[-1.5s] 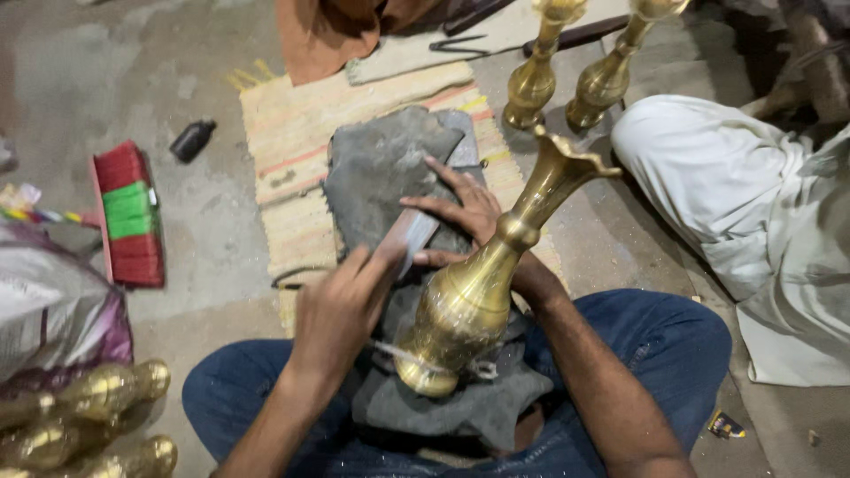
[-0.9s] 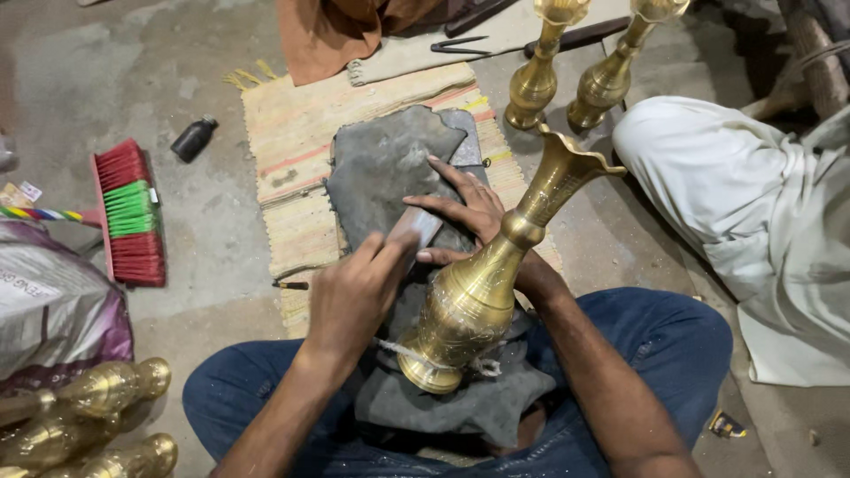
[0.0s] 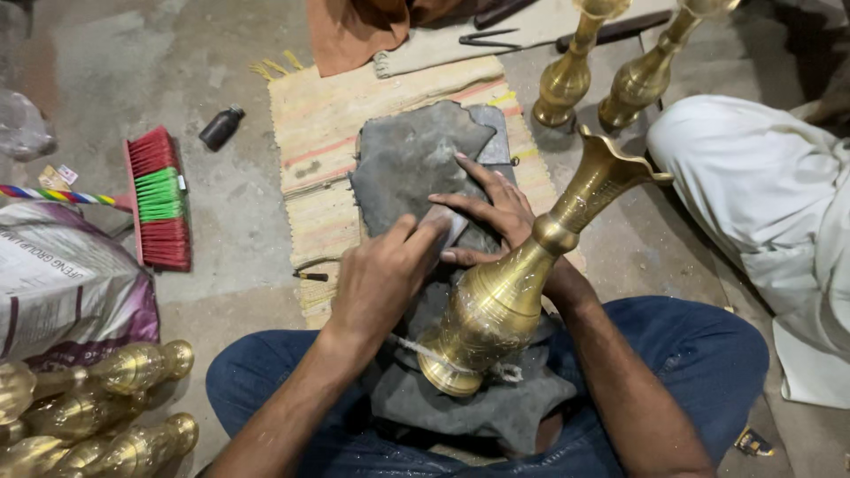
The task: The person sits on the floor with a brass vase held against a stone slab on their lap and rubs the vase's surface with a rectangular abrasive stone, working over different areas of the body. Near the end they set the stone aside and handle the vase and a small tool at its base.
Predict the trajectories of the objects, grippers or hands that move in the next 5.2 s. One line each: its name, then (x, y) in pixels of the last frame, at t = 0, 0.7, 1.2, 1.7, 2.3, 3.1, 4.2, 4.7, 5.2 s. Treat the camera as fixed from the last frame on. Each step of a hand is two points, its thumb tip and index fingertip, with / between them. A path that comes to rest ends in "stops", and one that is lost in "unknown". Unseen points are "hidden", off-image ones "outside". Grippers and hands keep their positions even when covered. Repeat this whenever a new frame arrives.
left hand: (429, 260)/(435, 234) (423, 255)/(431, 229) (419, 268)/(428, 242) (411, 273)/(420, 245) (423, 261)/(431, 234) (429, 256)/(433, 236) (415, 272)/(424, 243) (426, 253)/(435, 229) (406, 278)/(417, 247)

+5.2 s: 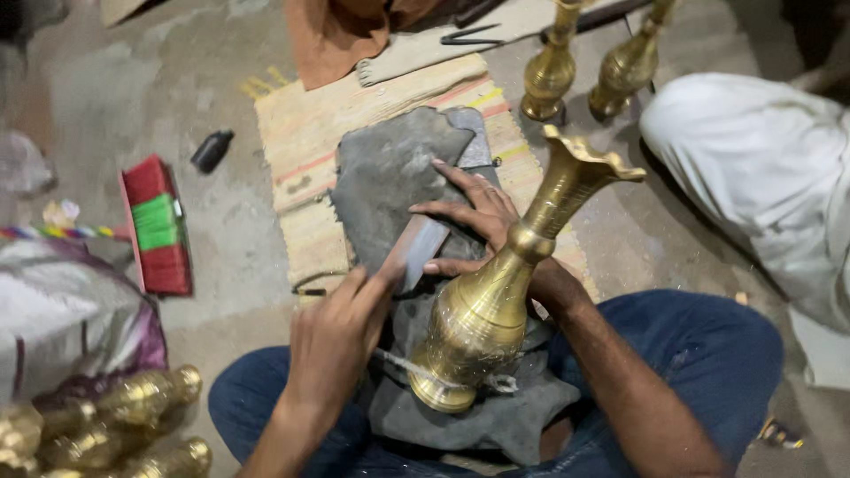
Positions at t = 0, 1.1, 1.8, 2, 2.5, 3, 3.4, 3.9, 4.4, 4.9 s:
left hand: (390, 289)/(398, 257) (402, 278)/(406, 255) (409, 261)/(412, 235) (400, 280)/(405, 251) (400, 279)/(407, 254) (406, 265)/(412, 241) (406, 267)/(412, 243) (394, 277)/(391, 262) (406, 267)/(403, 255) (409, 264)/(406, 247)

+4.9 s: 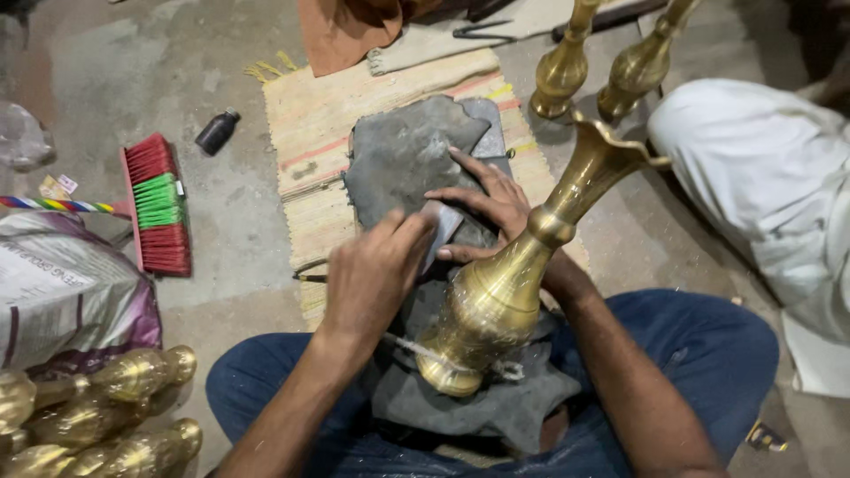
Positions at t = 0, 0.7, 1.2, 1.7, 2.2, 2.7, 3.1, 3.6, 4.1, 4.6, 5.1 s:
left hand: (423, 251)/(420, 235) (420, 253)/(416, 238) (414, 262)/(408, 248) (408, 271)/(409, 249) (406, 266)/(403, 252) (413, 258)/(414, 242) (415, 258)/(411, 246) (422, 246)/(420, 229) (414, 255)/(412, 241) (409, 261)/(408, 243) (402, 265)/(398, 251)

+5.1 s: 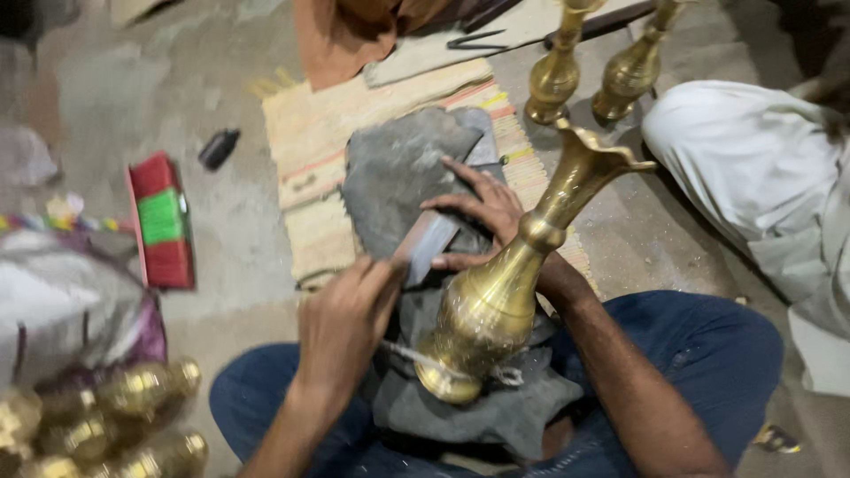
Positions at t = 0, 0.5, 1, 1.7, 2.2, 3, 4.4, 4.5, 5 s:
left hand: (401, 273)/(397, 260) (412, 267)/(409, 252) (421, 255)/(418, 240) (409, 266)/(402, 256) (418, 257)/(418, 236) (414, 272)/(413, 261) (446, 222)/(447, 199) (443, 221)/(442, 202) (450, 222)/(461, 219)
right hand: (433, 270)/(428, 206) (435, 271)/(427, 209) (431, 271)/(426, 206) (433, 273)/(427, 209) (439, 267)/(431, 205) (445, 269)/(438, 206) (451, 255)/(460, 156) (469, 216)/(474, 149) (470, 210)/(461, 200)

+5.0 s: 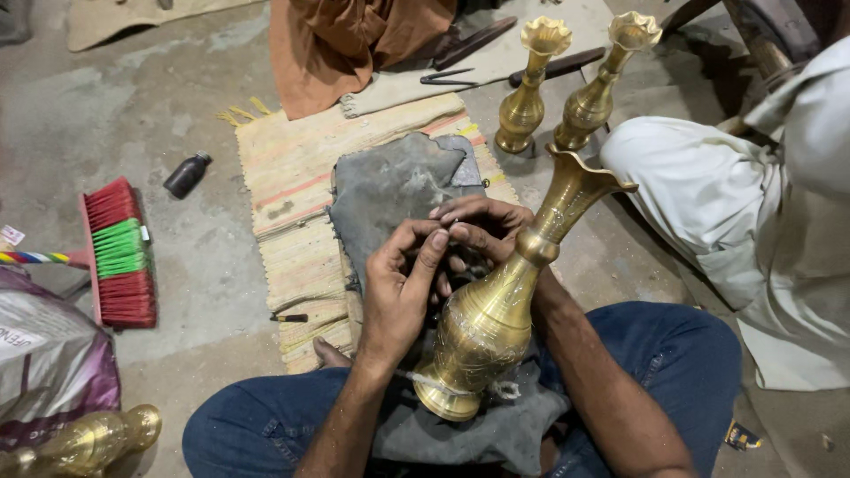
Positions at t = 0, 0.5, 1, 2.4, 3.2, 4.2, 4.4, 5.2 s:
left hand: (439, 243)/(448, 240) (433, 241)/(451, 238) (443, 248)/(438, 229) (404, 302)/(407, 273) (390, 304)/(400, 273) (393, 297)/(400, 267) (402, 288)/(405, 265) (404, 285)/(409, 258)
right hand: (457, 232)/(448, 223) (458, 232)/(449, 225) (458, 231)/(449, 221) (421, 307)/(413, 234) (425, 307)/(416, 237) (422, 304)/(422, 233) stops

